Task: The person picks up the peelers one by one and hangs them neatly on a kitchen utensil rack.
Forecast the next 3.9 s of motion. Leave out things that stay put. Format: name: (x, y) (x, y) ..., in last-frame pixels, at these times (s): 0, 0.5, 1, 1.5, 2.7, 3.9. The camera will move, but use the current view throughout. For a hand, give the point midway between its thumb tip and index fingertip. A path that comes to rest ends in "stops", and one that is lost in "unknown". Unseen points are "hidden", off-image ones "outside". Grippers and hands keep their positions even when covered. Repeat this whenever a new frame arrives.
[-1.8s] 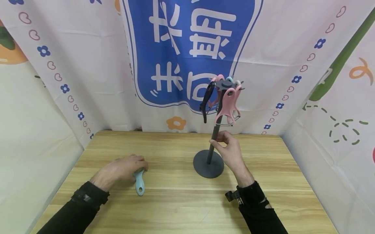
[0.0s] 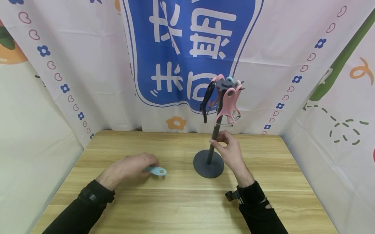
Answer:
light blue peeler: (151, 170) (159, 160) (165, 149) (171, 139) (188, 123) (209, 108)
left hand: (149, 172) (157, 161) (163, 148) (168, 139) (184, 122) (205, 105)

